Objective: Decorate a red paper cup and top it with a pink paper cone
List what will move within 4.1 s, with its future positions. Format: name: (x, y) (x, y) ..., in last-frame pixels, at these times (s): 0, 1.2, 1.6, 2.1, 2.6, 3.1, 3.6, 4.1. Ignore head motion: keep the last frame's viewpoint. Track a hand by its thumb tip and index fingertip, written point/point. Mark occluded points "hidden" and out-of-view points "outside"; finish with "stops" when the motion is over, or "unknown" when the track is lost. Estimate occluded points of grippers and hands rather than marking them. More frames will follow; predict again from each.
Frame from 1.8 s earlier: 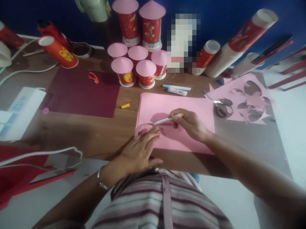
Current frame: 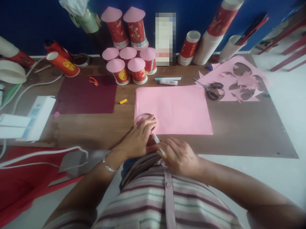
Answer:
white marker with orange end: (159, 145) (182, 145) (182, 144) (181, 143) (180, 142) (181, 141) (175, 140) (115, 152)
left hand: (158, 146)/(158, 126) (156, 145)/(159, 125) (148, 132)/(157, 125) (149, 129)/(156, 123) (147, 128)/(153, 120) (148, 128)/(151, 120) (149, 134)/(153, 127) (124, 143)/(122, 142)
right hand: (160, 150)/(157, 147) (185, 149)/(180, 147) (185, 148)/(180, 146) (184, 146)/(180, 145) (182, 145)/(177, 143) (182, 145)/(178, 141) (176, 147)/(171, 144) (154, 127)/(142, 108)

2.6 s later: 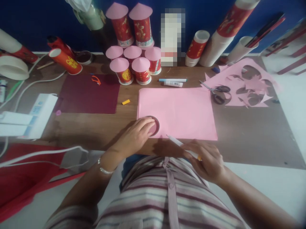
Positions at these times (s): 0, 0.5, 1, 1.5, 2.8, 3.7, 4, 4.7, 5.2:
white marker with orange end: (184, 148) (185, 147) (179, 147) (117, 157) (121, 145) (128, 133) (127, 135) (134, 153) (141, 156)
left hand: (150, 131)/(156, 123) (151, 131)/(154, 123) (153, 138)/(157, 131) (127, 147)/(124, 146) (127, 141)/(124, 139) (131, 133)/(131, 129) (130, 134)/(130, 131) (136, 150)/(137, 147) (143, 154)/(144, 150)
right hand: (186, 151)/(181, 149) (187, 151)/(183, 148) (181, 154)/(176, 150) (157, 131)/(146, 111) (153, 136)/(140, 115) stops

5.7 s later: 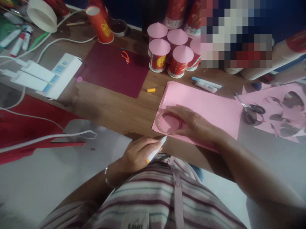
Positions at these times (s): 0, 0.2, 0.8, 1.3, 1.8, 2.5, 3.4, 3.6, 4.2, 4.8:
white marker with orange end: (156, 149) (149, 146) (136, 100) (133, 89) (185, 84) (195, 90) (232, 97) (221, 90) (210, 90) (210, 90)
orange marker cap: (151, 90) (151, 90) (151, 90) (177, 89) (217, 88) (216, 96) (212, 88) (203, 85) (195, 85) (198, 84)
thin tape ring: (169, 122) (169, 122) (169, 122) (169, 122) (169, 122) (169, 122) (169, 122) (169, 122) (172, 116) (164, 102)
left hand: (158, 148)/(162, 145) (152, 143)/(155, 141) (140, 98)/(137, 96) (136, 87)/(134, 87) (190, 86)/(185, 81) (205, 93)/(197, 91) (199, 104)/(210, 85) (195, 97)/(201, 94) (181, 110)/(189, 99) (165, 112)/(170, 89)
right hand: (171, 132)/(164, 109) (171, 133)/(164, 109) (172, 122)/(167, 106) (154, 88)/(149, 90) (222, 88)/(218, 86) (220, 96)/(212, 95) (216, 92)/(216, 94) (215, 89)/(216, 88) (217, 94)/(218, 89) (210, 98)/(208, 95)

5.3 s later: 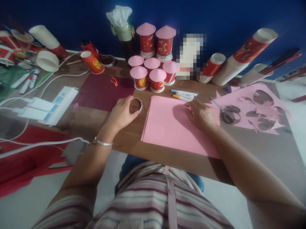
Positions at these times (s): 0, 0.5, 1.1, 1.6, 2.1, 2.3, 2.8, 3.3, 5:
left hand: (138, 111)/(133, 98) (140, 112)/(137, 98) (147, 113)/(148, 103) (148, 120)/(151, 114) (149, 129)/(153, 123) (150, 131)/(154, 125) (149, 133)/(153, 126) (152, 138)/(154, 130) (146, 136)/(150, 152)
right hand: (187, 108)/(186, 107) (187, 109)/(185, 108) (196, 131)/(199, 129) (181, 146)/(181, 149) (184, 145)/(183, 149) (184, 145)/(183, 149) (186, 145)/(183, 149) (186, 145)/(184, 149) (219, 147)/(211, 142)

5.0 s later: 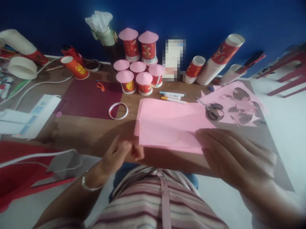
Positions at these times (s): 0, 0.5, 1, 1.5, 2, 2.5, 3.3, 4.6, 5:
pink paper sheet: (172, 124) (169, 128) (204, 105) (175, 107) (173, 108) (175, 109) (173, 109) (182, 108) (183, 108)
black-handled scissors: (210, 108) (210, 108) (210, 108) (210, 108) (216, 111) (230, 114) (216, 117) (192, 132) (193, 147)
left hand: (132, 142)/(139, 157) (152, 125)/(152, 119) (167, 111)/(165, 105) (159, 115)/(157, 111) (157, 113)/(156, 111) (157, 113)/(156, 111) (159, 114)/(158, 105) (172, 125)/(166, 125) (178, 125)/(169, 130)
right hand: (202, 146)/(195, 141) (209, 143)/(196, 138) (253, 117)/(249, 113) (220, 112)/(216, 111) (220, 111)/(216, 108) (241, 113)/(235, 112) (216, 123)/(212, 115) (193, 137)/(181, 133) (194, 157)/(182, 147)

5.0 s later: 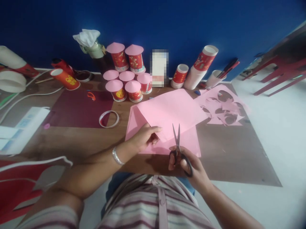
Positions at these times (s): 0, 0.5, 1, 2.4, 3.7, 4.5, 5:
pink paper sheet: (171, 113) (165, 115) (159, 116) (156, 117) stops
black-handled scissors: (178, 151) (176, 168) (170, 154) (169, 150) stops
left hand: (165, 129)/(158, 135) (161, 125)/(158, 123) (159, 135)/(156, 140) (158, 137)/(155, 140) (157, 137)/(151, 143) (154, 136)/(149, 142) (152, 137)/(148, 140)
right hand: (181, 160)/(171, 151) (183, 186)/(166, 168) (171, 160)/(161, 158) (168, 156)/(163, 159) (167, 156)/(162, 156) (166, 156)/(164, 162) (167, 156)/(163, 160)

